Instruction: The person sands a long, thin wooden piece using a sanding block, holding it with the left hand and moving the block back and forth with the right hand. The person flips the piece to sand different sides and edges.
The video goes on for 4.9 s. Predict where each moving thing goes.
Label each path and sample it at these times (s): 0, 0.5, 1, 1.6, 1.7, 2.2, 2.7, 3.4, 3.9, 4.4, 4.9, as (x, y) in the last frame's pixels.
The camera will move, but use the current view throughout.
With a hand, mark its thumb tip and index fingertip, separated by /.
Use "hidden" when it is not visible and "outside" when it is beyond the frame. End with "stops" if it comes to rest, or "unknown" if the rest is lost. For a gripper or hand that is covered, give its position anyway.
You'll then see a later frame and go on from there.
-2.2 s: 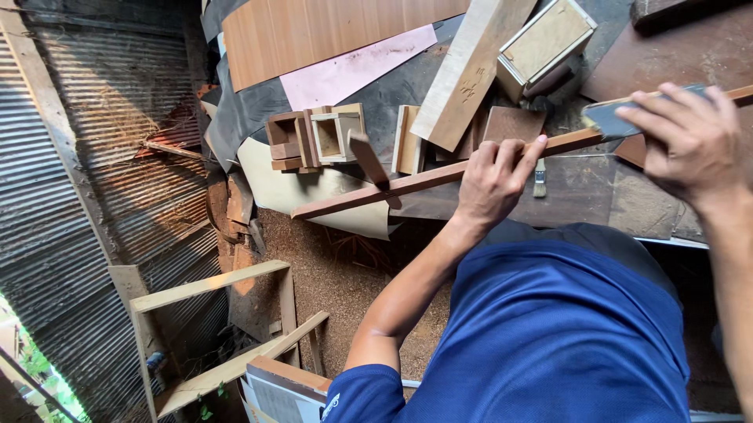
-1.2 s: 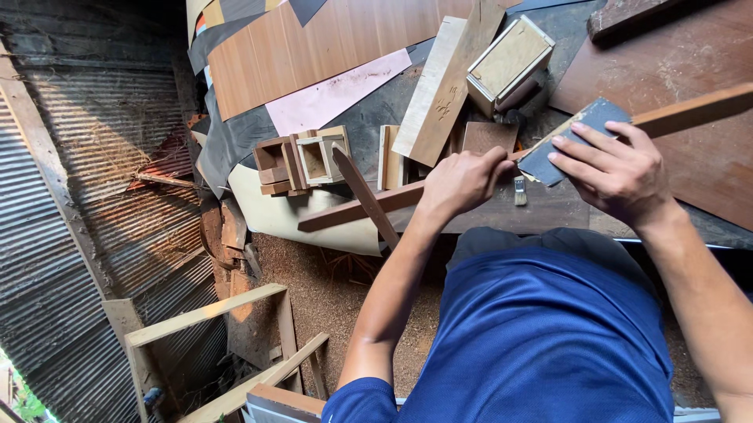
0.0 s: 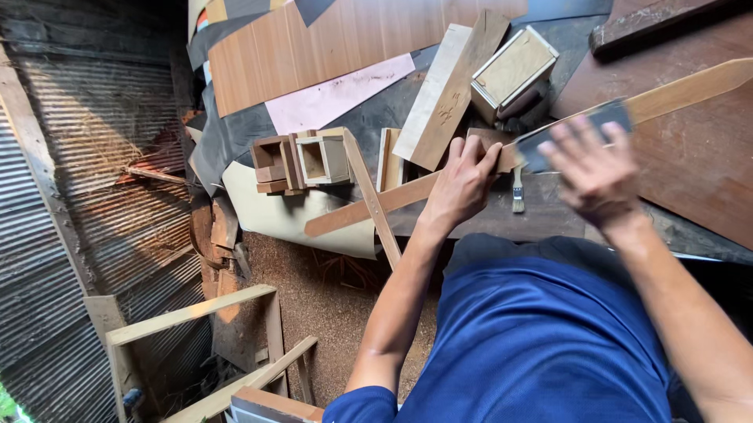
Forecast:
wooden sword with crossguard: (524, 147) (530, 154) (523, 156) (529, 150) (533, 152) (538, 149) (529, 144) (524, 147) (519, 160) (512, 171) (508, 178)
dark gray sanding block: (574, 135) (635, 106) (593, 129) (720, 75) (660, 102) (565, 153) (630, 96) (613, 110) (454, 98) (432, 134) (441, 88)
left hand: (489, 177)/(498, 144) (488, 184)/(494, 150) (481, 182)/(491, 149) (481, 183)/(488, 151) (484, 184)/(491, 152) (490, 184)/(498, 153) (487, 179)/(495, 145) (497, 165)/(511, 133) (541, 157)/(543, 144) (548, 168)/(551, 152) (551, 185)/(547, 179)
right hand: (574, 152)/(559, 141) (612, 125)/(599, 123) (580, 142)/(566, 137) (686, 91)/(658, 87) (637, 121)/(625, 109) (561, 163)/(543, 161) (566, 147)/(547, 145) (606, 137)/(588, 126) (483, 100)/(457, 85) (453, 159)/(419, 164) (442, 112)/(420, 118)

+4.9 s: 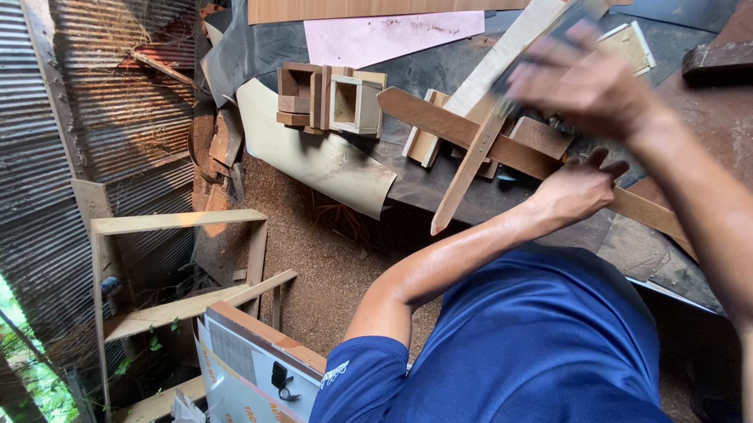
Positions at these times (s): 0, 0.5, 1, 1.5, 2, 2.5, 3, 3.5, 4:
wooden sword with crossguard: (562, 174) (537, 159) (543, 160) (562, 146) (551, 145) (569, 144) (569, 124) (579, 80) (532, 99)
dark gray sanding block: (547, 59) (486, 131) (565, 69) (610, 147) (738, 128) (687, 129) (704, 77) (716, 21) outside
left hand: (606, 193)/(602, 186) (594, 181)/(604, 162) (596, 179)/(601, 165) (521, 159)/(550, 128) (502, 164)/(523, 134) (533, 159)/(559, 127) (544, 140)/(567, 114) (563, 101)/(573, 57) outside
right hand: (535, 86)/(509, 86) (485, 150)/(462, 155) (571, 82)/(537, 84) (603, 164)/(588, 152) (721, 152)/(698, 133) (676, 146)/(654, 135) (731, 99)/(712, 79) (735, 49)/(726, 17) outside

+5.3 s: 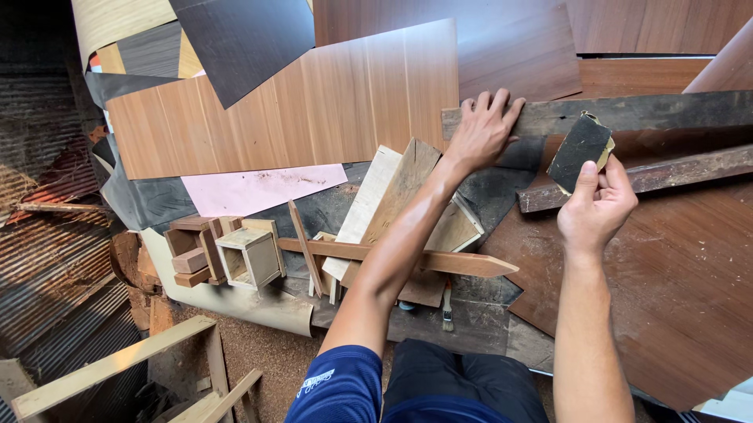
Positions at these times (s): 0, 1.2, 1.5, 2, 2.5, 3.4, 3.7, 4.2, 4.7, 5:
dark gray sanding block: (580, 154) (546, 220) (555, 222) (561, 309) (566, 401) (484, 343) (517, 308) (549, 268) (500, 300) (528, 311)
long weathered gray plank: (618, 113) (500, 223) (520, 258) (532, 334) (477, 369) (436, 387) (440, 388) outside (458, 406) (460, 408)
left hand: (516, 138)/(518, 97) (386, 310)/(377, 302) (397, 342)/(397, 322) (467, 348)/(469, 314) (425, 363)/(402, 330) (419, 364)/(412, 349) (441, 358)/(449, 370) (384, 410)/(336, 391) (371, 368)/(344, 344) (384, 374)/(358, 338)
right hand: (588, 160)/(591, 142) (558, 218)/(557, 205) (573, 224)/(564, 202) (560, 308)/(553, 289) (578, 411)/(570, 413) (479, 348)/(463, 342) (493, 303)/(500, 295) (532, 270)/(538, 260) (514, 308)/(478, 275) (512, 307)/(517, 280)

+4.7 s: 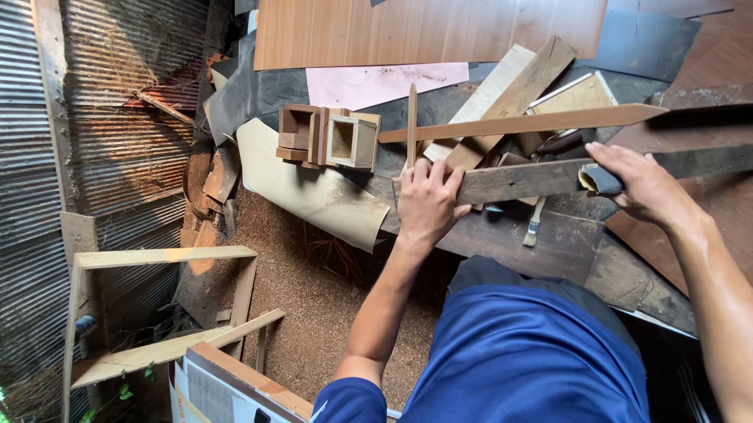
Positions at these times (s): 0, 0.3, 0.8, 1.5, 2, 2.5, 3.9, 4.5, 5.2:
dark gray sanding block: (606, 179) (650, 162) (511, 198) (509, 207) (507, 204) (511, 197) (492, 202) (492, 199) (525, 186)
long weathered gray plank: (600, 173) (600, 181) (604, 175) (600, 178) (586, 180) (581, 182) (578, 177) stops
left hand: (469, 211)/(457, 169) (481, 218)/(476, 160) (472, 215)/(480, 149) (465, 198)/(491, 156) (450, 230)/(445, 184) (457, 233)/(449, 165) (459, 228)/(441, 149) (463, 228)/(443, 150) (469, 226)/(443, 153)
right hand: (617, 190)/(590, 148) (631, 161)/(645, 127) (529, 209)/(515, 188) (506, 227)/(490, 195) (518, 218)/(493, 190) (515, 206)/(498, 190) (500, 214)/(478, 199) (496, 220)/(467, 205) (511, 207)/(487, 193)

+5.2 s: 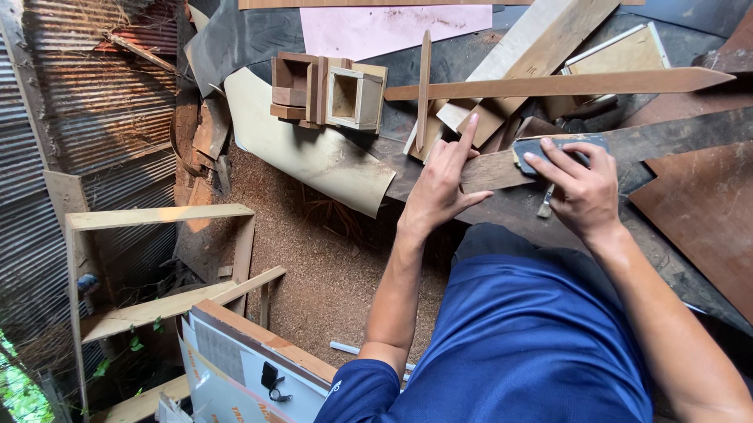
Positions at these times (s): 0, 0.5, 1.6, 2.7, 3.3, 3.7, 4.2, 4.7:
dark gray sanding block: (560, 154) (530, 182) (563, 160) (548, 156) (549, 164) (548, 172) (548, 164) (526, 181)
long weathered gray plank: (629, 145) (638, 145) (643, 142) (639, 143) (637, 144) (646, 141) (643, 141) (647, 136)
left hand: (491, 198)/(470, 116) (484, 204)/(473, 121) (480, 199)/(470, 119) (503, 196)/(488, 153) (508, 195)/(496, 157) (500, 193)/(496, 151) (497, 194)/(491, 153) (493, 191)/(489, 153)
right hand: (540, 177)/(516, 161) (535, 202)/(509, 186) (552, 186)/(534, 164) (526, 183)/(521, 159) (528, 187)/(520, 169) (542, 198)/(530, 183) (537, 195)/(525, 178) (529, 208)/(510, 194)

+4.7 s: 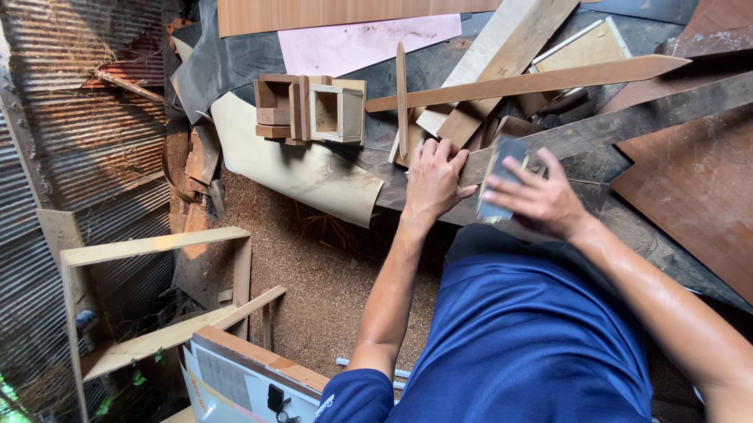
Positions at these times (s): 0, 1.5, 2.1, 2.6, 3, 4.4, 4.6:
dark gray sanding block: (504, 179) (534, 150) (542, 149) (524, 172) (539, 157) stops
long weathered gray plank: (612, 126) (611, 125) (613, 131) (614, 129) (612, 129) (602, 138) (601, 138)
left hand: (473, 191)/(465, 155) (471, 192)/(462, 154) (469, 195)/(462, 157) (470, 193)/(463, 155) (470, 194)/(462, 157) (509, 192)/(496, 161) (505, 197)/(499, 163)
right hand: (510, 204)/(489, 192) (532, 185)/(517, 159) (542, 179)/(520, 166) (535, 195)/(513, 183) (549, 186)/(523, 172) (536, 180)/(527, 164) (547, 198)/(526, 157)

